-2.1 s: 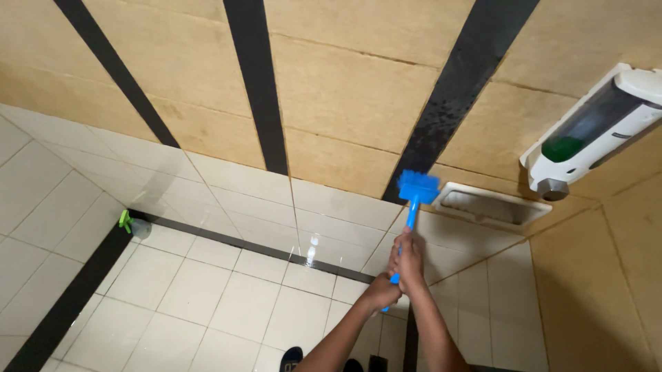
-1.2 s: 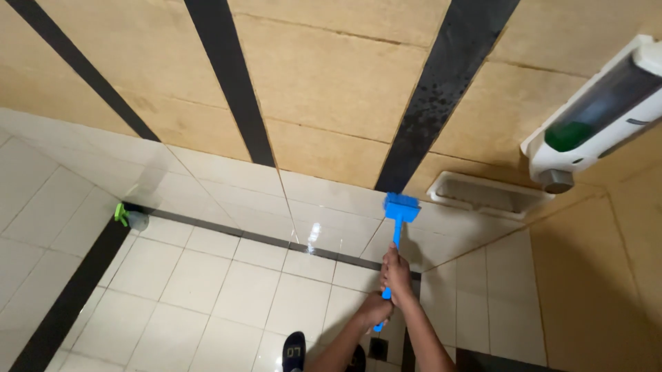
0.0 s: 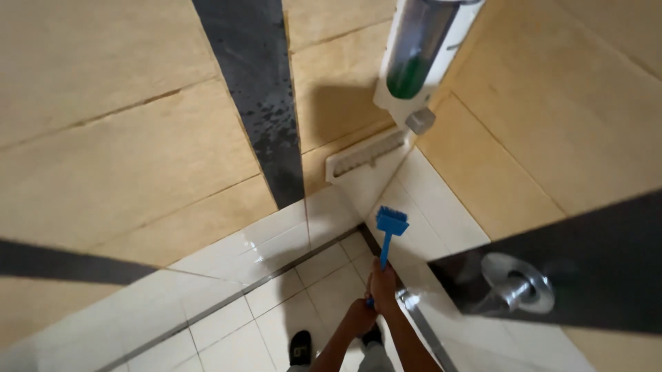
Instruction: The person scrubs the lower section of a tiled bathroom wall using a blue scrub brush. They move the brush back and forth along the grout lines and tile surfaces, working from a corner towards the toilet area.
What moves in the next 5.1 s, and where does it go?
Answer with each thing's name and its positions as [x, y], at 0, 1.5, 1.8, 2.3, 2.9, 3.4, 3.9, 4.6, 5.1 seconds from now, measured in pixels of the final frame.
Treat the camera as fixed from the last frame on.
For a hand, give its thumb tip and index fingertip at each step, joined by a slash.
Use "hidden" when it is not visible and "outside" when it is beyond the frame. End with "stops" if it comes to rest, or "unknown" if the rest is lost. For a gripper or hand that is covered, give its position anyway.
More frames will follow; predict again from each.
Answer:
blue long-handled scrub brush: [387, 245] [439, 346] [439, 348] [398, 333] outside outside outside outside outside
left hand: [375, 314]/[371, 317] outside outside outside outside outside outside outside outside
right hand: [375, 258]/[371, 271] [423, 358]/outside [424, 360]/outside [380, 341]/[367, 355] outside outside outside outside outside

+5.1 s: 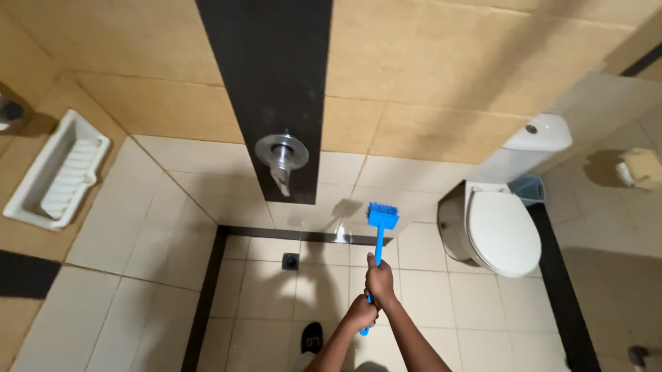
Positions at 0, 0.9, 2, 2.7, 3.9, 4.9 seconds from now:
blue long-handled scrub brush: [380, 242] [350, 172] [338, 215] [373, 254] [402, 216] [434, 207]
left hand: [379, 304]/[375, 310] [362, 224]/[357, 229] [343, 271]/[340, 281] [367, 318]/[363, 326] [415, 272]/[413, 276] [428, 268]/[426, 270]
right hand: [371, 253]/[370, 269] [344, 180]/[345, 197] [326, 227]/[327, 240] [359, 268]/[358, 283] [398, 229]/[403, 244] [424, 220]/[424, 236]

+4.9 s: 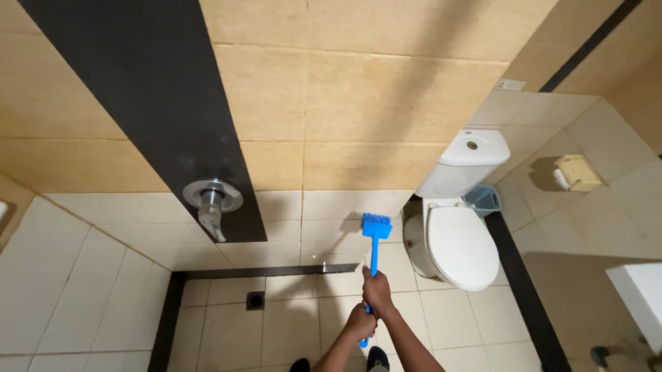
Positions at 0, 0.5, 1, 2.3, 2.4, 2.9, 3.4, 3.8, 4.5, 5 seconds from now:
blue long-handled scrub brush: [374, 252] [365, 235] [388, 203] [369, 212] [365, 214] [375, 209] [374, 221] [369, 213] [366, 221] [376, 205]
left hand: [376, 312]/[374, 315] [378, 285]/[377, 290] [397, 265]/[391, 272] [380, 275]/[377, 280] [376, 276]/[373, 281] [382, 273]/[377, 278] [386, 280]/[382, 284] [384, 270]/[379, 271] [379, 276]/[379, 288] [387, 263]/[382, 268]
right hand: [365, 265]/[367, 281] [362, 243]/[364, 262] [393, 217]/[394, 236] [370, 225]/[371, 248] [366, 225]/[369, 248] [377, 220]/[377, 241] [375, 231]/[376, 252] [371, 222]/[374, 243] [367, 229]/[371, 250] [378, 215]/[380, 234]

